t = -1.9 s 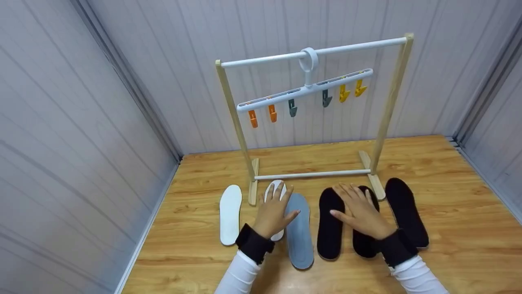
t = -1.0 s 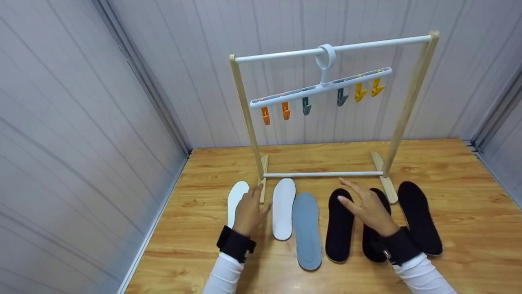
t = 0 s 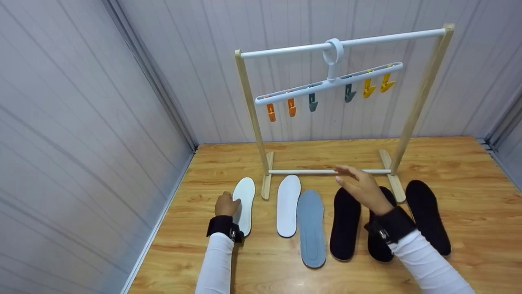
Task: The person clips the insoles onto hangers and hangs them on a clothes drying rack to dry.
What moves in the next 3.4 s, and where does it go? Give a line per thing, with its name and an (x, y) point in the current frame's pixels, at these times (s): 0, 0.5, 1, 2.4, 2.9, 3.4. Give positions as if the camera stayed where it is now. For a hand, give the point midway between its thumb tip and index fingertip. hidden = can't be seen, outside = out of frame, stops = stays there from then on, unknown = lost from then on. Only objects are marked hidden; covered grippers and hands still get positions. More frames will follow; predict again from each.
right hand: (333, 170) (329, 140) (323, 130) (312, 103) (312, 95) (310, 96)

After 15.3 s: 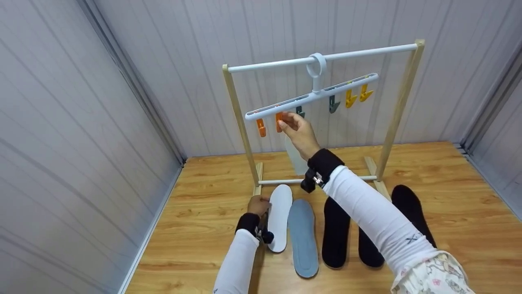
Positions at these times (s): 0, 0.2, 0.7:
white insole with dark edge: (279, 218) (277, 217) (276, 207)
left hand: (268, 201) (266, 199) (264, 190)

